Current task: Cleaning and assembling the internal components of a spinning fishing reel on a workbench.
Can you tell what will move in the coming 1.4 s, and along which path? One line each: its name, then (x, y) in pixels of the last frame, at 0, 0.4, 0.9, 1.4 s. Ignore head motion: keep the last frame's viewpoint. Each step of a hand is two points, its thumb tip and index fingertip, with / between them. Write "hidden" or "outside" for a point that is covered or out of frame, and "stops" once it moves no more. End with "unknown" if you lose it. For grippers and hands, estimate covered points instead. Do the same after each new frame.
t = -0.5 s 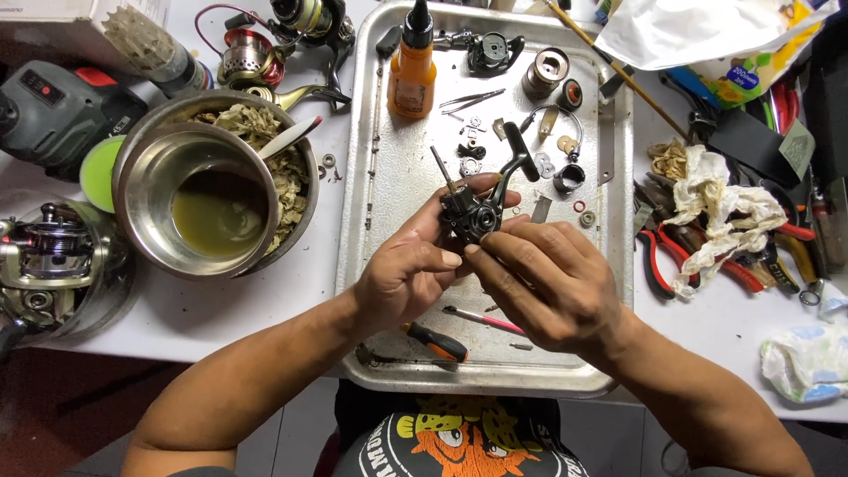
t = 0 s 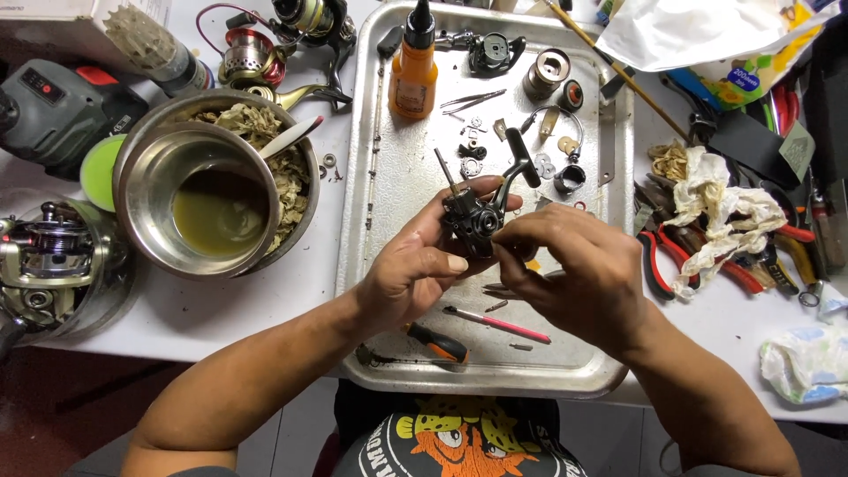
left hand: (459, 268)/(495, 185) (461, 280)/(496, 188) stops
right hand: (492, 247)/(500, 238) (481, 231)/(493, 225) (480, 239)/(485, 233) (489, 256)/(479, 237)

